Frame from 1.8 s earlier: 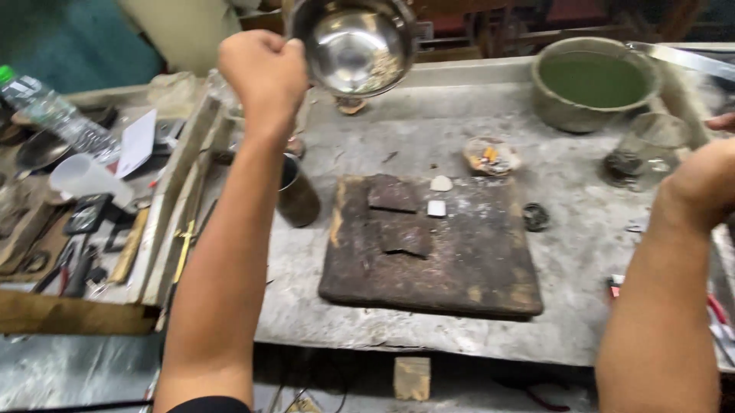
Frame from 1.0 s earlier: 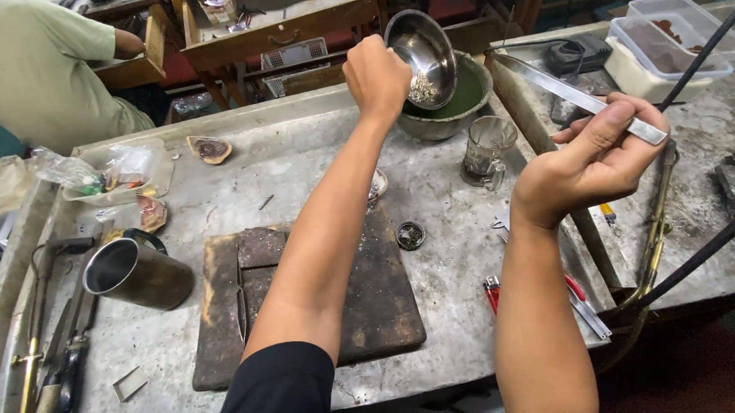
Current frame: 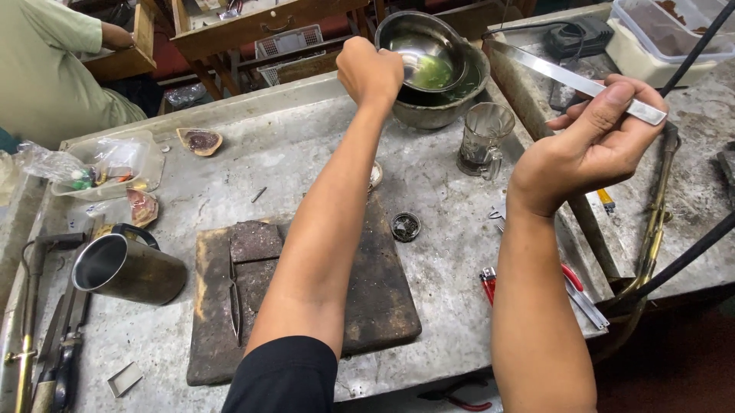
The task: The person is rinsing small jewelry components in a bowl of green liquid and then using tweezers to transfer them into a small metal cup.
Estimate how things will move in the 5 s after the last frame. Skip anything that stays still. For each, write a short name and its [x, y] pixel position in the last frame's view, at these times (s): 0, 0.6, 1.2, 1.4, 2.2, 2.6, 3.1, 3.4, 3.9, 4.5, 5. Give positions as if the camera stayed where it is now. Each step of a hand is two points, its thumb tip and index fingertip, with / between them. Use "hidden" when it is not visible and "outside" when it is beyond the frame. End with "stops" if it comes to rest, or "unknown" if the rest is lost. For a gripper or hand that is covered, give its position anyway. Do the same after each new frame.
stainless steel bowl: [419, 53] [406, 43] [412, 46] stops
long metal tweezers: [577, 81] [496, 66] [462, 54] [441, 56] [450, 57] [446, 59] [451, 46] [443, 56] [445, 49] [453, 52] [466, 56]
pile of small jewelry components: [430, 73] [415, 73] [418, 72] [418, 77] [406, 73] [405, 74] [400, 74] [400, 72] [403, 72] hidden hidden
left hand: [377, 62]/[376, 68] [358, 61]/[355, 69] [367, 56]/[365, 70] [368, 55]/[364, 68] [364, 53]/[360, 66] [364, 53]/[360, 67] [364, 52]/[361, 67] [368, 52]/[364, 67] [374, 48]/[370, 64] stops
right hand: [628, 93]/[609, 88] [526, 56]/[519, 56] [478, 44]/[472, 44] [464, 47]/[458, 44] [467, 43]/[458, 43] [459, 44]/[453, 46] [469, 35]/[461, 33] [458, 38]/[449, 46] [461, 39]/[451, 37] [472, 33]/[462, 39] [482, 38]/[473, 41]

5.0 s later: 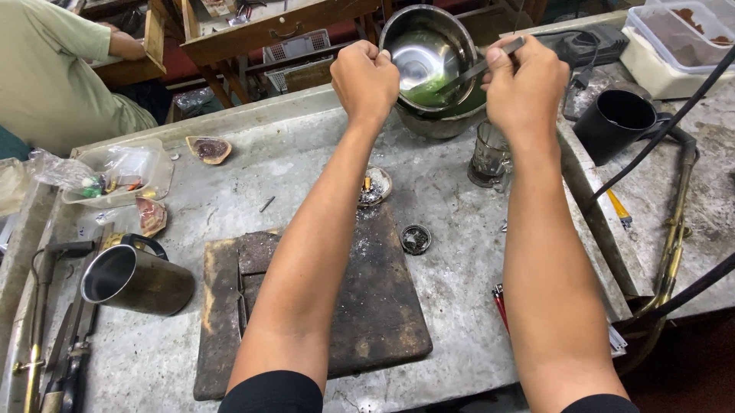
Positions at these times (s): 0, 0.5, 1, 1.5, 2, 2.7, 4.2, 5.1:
stainless steel bowl: [427, 57] [424, 55] [424, 55] [421, 50] [421, 46] [427, 43] [435, 41] [435, 40]
long metal tweezers: [479, 68] [491, 57] [482, 51] [484, 54] [486, 50] [487, 49] [492, 48] [493, 44]
left hand: [380, 56]/[377, 75] [374, 58]/[370, 75] [377, 55]/[375, 74] [373, 49]/[375, 67] [378, 41]/[379, 60] [384, 39]/[383, 61] [395, 39]/[399, 43] [392, 39]/[398, 47]
right hand: [495, 50]/[486, 53] [510, 40]/[501, 45] [500, 39]/[489, 40] [504, 39]/[495, 41] [507, 38]/[497, 40] stops

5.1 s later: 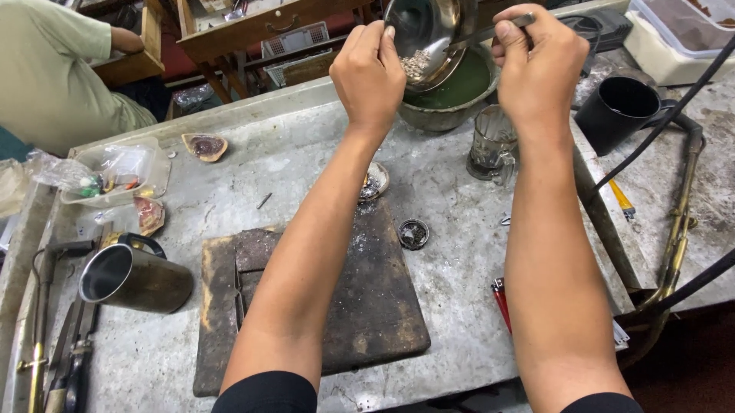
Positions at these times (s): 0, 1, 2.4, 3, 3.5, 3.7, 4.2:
stainless steel bowl: [428, 31] [189, 256] [171, 280] [341, 80] [411, 22] [415, 27] [414, 29]
long metal tweezers: [488, 33] [278, 221] [284, 239] [478, 95] [508, 79] stops
pile of small jewelry components: [416, 64] [208, 298] [195, 314] [347, 118] [409, 58] stops
left hand: [384, 31]/[391, 39] [119, 276]/[134, 290] [112, 304]/[129, 309] [289, 88]/[295, 104] [368, 23]/[372, 38] [369, 25]/[376, 42] [370, 27]/[379, 41]
right hand: [506, 24]/[494, 24] [288, 193]/[287, 202] [291, 226]/[292, 224] [513, 94]/[510, 88] [542, 87]/[535, 79] stops

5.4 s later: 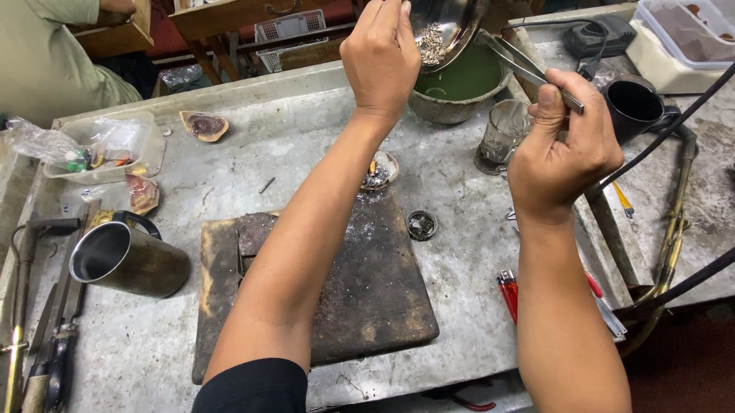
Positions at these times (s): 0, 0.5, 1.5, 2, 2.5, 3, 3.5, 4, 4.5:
stainless steel bowl: [443, 11] [427, 26] [106, 263] [164, 290] [121, 279] [103, 277] [137, 292] [149, 285] [175, 282]
long metal tweezers: [532, 72] [544, 73] [295, 297] [236, 284] [257, 317] [228, 326] [231, 304] [183, 330] [235, 307]
pile of small jewelry components: [432, 45] [426, 59] [142, 302] [176, 323] [146, 314] [129, 313] [154, 322] [161, 317] [193, 324]
left hand: [398, 5]/[406, 16] [369, 15]/[363, 42] [26, 295]/[56, 306] [105, 315]/[112, 313] [55, 310]/[66, 305] [29, 314]/[41, 305] [79, 320]/[87, 317] [88, 314]/[90, 307] [145, 319]/[140, 311]
right hand: [560, 85]/[552, 75] [575, 90]/[565, 76] [312, 290]/[310, 281] [246, 278]/[252, 266] [258, 315]/[265, 311] [223, 331]/[229, 324] [245, 313]/[255, 289] [187, 332]/[189, 321] [246, 297]/[252, 293]

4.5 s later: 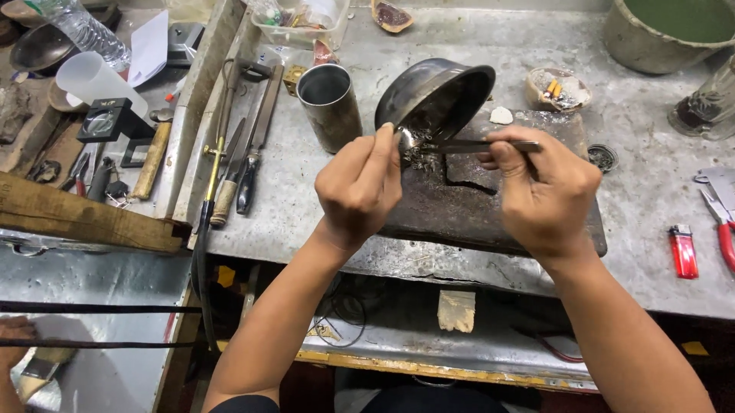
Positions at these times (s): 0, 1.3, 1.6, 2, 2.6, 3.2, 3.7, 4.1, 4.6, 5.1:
stainless steel bowl: [433, 109] [414, 103] [417, 109] [423, 111] [428, 109] stops
long metal tweezers: [477, 147] [420, 183] [453, 183] [505, 132] [482, 136] [487, 125] [482, 143] [480, 149] [480, 154] [480, 143]
left hand: [393, 135]/[392, 128] [364, 124]/[366, 122] [378, 132]/[378, 130] [381, 138]/[380, 132] [372, 138]/[371, 131] [371, 138]/[370, 131] [371, 137]/[370, 130] [375, 139]/[375, 133] [379, 140]/[380, 135] [382, 142]/[384, 140]
right hand: [501, 136]/[494, 140] [437, 235]/[419, 216] [467, 223]/[452, 203] [533, 136]/[520, 127] [521, 126]/[513, 123] [521, 117]/[510, 116] [520, 135]/[507, 140] [509, 146]/[495, 151] [508, 149]/[493, 156] [512, 141]/[497, 144]

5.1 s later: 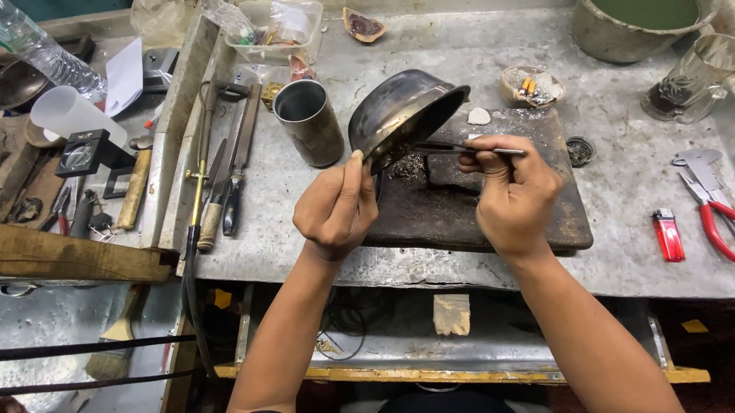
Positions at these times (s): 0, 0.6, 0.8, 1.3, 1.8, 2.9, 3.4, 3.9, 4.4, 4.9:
stainless steel bowl: [405, 117] [407, 116] [406, 116] [386, 91] [450, 42] [434, 46] stops
long metal tweezers: [459, 149] [457, 146] [460, 146] [578, 149] [680, 204] [693, 165] [730, 1] outside outside outside
tall metal cup: [308, 122] [308, 122] [308, 122] [308, 122] [308, 122] [324, 107] [391, 12] outside outside outside
left hand: [362, 157]/[364, 155] [361, 155]/[363, 154] [359, 155]/[363, 153] [327, 128]/[328, 127] [422, 37]/[408, 40] [344, 116]/[305, 86] [385, 51]/outside [375, 34]/outside outside outside
right hand: [489, 146]/[476, 150] [497, 140]/[482, 143] [504, 140]/[489, 143] [622, 149]/[617, 149] outside/[725, 224] outside outside outside outside outside

